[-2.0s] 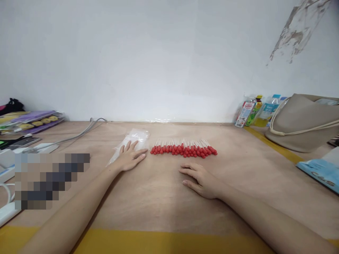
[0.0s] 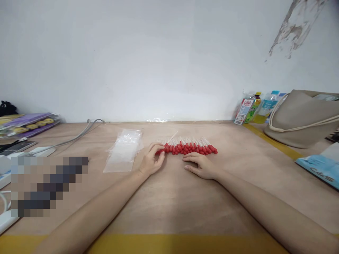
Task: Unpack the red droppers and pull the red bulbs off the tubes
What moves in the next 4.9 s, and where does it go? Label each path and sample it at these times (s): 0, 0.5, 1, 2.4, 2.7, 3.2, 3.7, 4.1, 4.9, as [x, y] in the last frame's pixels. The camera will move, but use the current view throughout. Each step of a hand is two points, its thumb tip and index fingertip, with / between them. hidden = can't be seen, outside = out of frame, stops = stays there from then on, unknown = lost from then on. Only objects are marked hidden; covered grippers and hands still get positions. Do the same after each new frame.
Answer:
red dropper bulb: [160, 150] [170, 166] [171, 166] [172, 169] [171, 171] [155, 150] [143, 154] hidden hidden
clear dropper tube: [172, 139] [179, 165] [177, 166] [177, 170] [177, 171] [182, 162] [172, 160] [171, 162] [172, 163]
left hand: [163, 152]/[165, 150] [164, 172]/[168, 169] [174, 170]/[177, 162] [173, 172]/[174, 170] [171, 173]/[174, 171] [154, 157]/[159, 152] [145, 156]/[144, 152] [153, 155]/[152, 152] [156, 149]/[155, 148]
right hand: [187, 168]/[182, 161] [180, 172]/[176, 158] [180, 169]/[174, 164] [183, 170]/[177, 167] [185, 172]/[177, 169] [188, 166]/[181, 158] [175, 161]/[174, 163] [165, 169]/[171, 167] [169, 170]/[172, 165]

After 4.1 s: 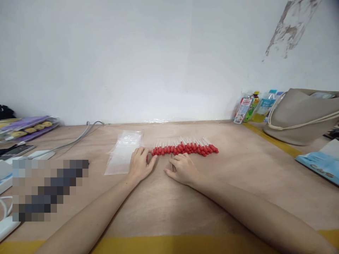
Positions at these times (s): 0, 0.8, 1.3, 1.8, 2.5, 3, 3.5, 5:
red dropper bulb: hidden [155, 151] [172, 166] [173, 170] [176, 171] [177, 173] [154, 154] [141, 157]
clear dropper tube: hidden hidden [184, 167] [182, 169] [181, 170] [183, 172] [187, 163] [174, 164]
left hand: [155, 156]/[153, 153] [157, 149]/[157, 149] [163, 169]/[169, 168] [175, 175]/[177, 162] [177, 173]/[180, 170] [176, 175]/[180, 175] [152, 157]/[156, 153] [163, 151]/[161, 152]
right hand: [167, 169]/[172, 168] [171, 170]/[173, 165] [185, 173]/[181, 155] [185, 173]/[176, 166] [184, 174]/[176, 169] [187, 175]/[178, 172] [194, 166]/[187, 159] [165, 171]/[168, 163]

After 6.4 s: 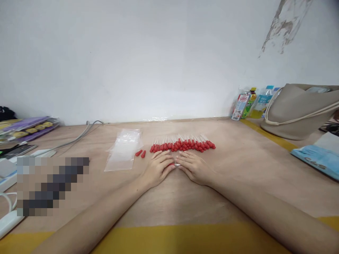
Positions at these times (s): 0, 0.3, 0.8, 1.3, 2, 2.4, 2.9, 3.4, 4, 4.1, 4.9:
red dropper bulb: [173, 164] [174, 165] [173, 167] [173, 169] [173, 170] [171, 170] [137, 148] [141, 152] stops
clear dropper tube: [179, 165] [179, 165] [178, 167] [179, 169] [178, 170] [178, 171] [183, 158] [176, 158] [174, 160] [174, 161] hidden
left hand: [173, 167]/[176, 162] [174, 167]/[177, 163] [173, 169]/[176, 169] [173, 170]/[175, 171] [171, 171]/[175, 173] [168, 170]/[173, 173] [138, 148]/[140, 142] [147, 153]/[146, 149] [169, 145]/[169, 144] [169, 145]/[170, 145] [164, 145]/[166, 144]
right hand: [180, 168]/[174, 161] [180, 168]/[173, 162] [182, 169]/[177, 166] [184, 170]/[178, 168] [187, 172]/[179, 170] [190, 171]/[181, 170] [190, 161]/[182, 155] [179, 160]/[177, 160] [174, 157]/[174, 159] [174, 159]/[174, 160] [168, 176]/[167, 161]

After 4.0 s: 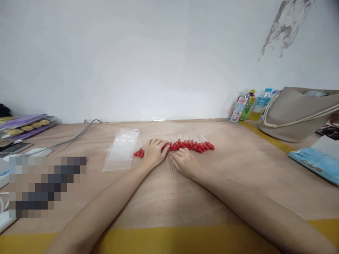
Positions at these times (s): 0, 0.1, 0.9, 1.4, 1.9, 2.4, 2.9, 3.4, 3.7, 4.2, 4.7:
red dropper bulb: hidden hidden [162, 147] [160, 155] [169, 165] [171, 166] [172, 167] [172, 168] [172, 169] [155, 149] [132, 149]
clear dropper tube: hidden hidden hidden [171, 145] [180, 165] [177, 166] [177, 167] [177, 168] [177, 169] [183, 157] [177, 164]
left hand: [168, 146]/[169, 144] [168, 146]/[169, 145] [163, 145]/[166, 145] [155, 160]/[159, 158] [162, 168]/[169, 164] [173, 169]/[176, 165] [173, 168]/[177, 166] [173, 169]/[176, 170] [172, 170]/[176, 170] [154, 153]/[157, 148] [136, 149]/[134, 146]
right hand: [173, 158]/[173, 160] [173, 159]/[173, 161] [166, 177]/[165, 162] [180, 166]/[180, 148] [181, 164]/[178, 166] [179, 167]/[177, 167] [178, 169]/[173, 165] [181, 169]/[176, 166] [183, 170]/[176, 167] [189, 160]/[183, 154] [180, 167]/[179, 164]

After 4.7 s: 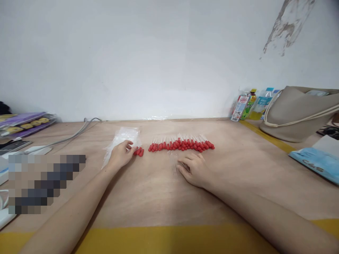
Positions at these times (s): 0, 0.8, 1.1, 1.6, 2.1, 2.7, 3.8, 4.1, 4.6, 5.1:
red dropper bulb: hidden hidden hidden [163, 146] [160, 150] [171, 164] [174, 168] stops
clear dropper tube: hidden hidden hidden hidden [171, 143] [180, 164] [178, 169] stops
left hand: [136, 147]/[133, 145] [164, 147]/[164, 142] [165, 148]/[167, 144] [164, 146]/[166, 145] [155, 157]/[158, 153] [172, 170]/[176, 159] [173, 171]/[178, 171] [172, 171]/[178, 174] [174, 171]/[177, 166] [173, 170]/[176, 171]
right hand: [180, 166]/[179, 163] [174, 182]/[165, 166] [166, 175]/[164, 163] [163, 174]/[162, 161] [183, 161]/[185, 142] [179, 167]/[176, 163] [181, 171]/[177, 170] stops

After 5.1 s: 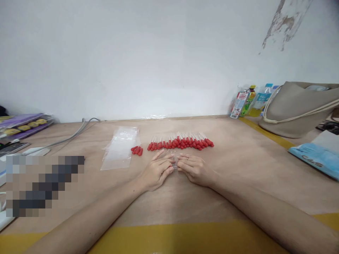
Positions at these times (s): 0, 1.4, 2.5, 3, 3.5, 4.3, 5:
red dropper bulb: [172, 167] [130, 141] hidden [136, 148] stops
clear dropper tube: [177, 167] [182, 155] [177, 161] [177, 163] hidden hidden hidden
red dropper bulb: hidden hidden [155, 145] [160, 147] [170, 161] [174, 166] [172, 170]
clear dropper tube: hidden hidden hidden [169, 140] [181, 162] [179, 167] [177, 170]
left hand: [172, 169]/[176, 170] [132, 143]/[128, 139] [162, 146]/[157, 145] [157, 150]/[157, 150] [165, 164]/[167, 162] [175, 169]/[179, 167] [172, 172]/[176, 171]
right hand: [181, 169]/[177, 169] [186, 158]/[182, 157] [176, 172]/[177, 159] [183, 161]/[184, 143] [183, 163]/[179, 158] [180, 169]/[173, 166] [185, 171]/[177, 169]

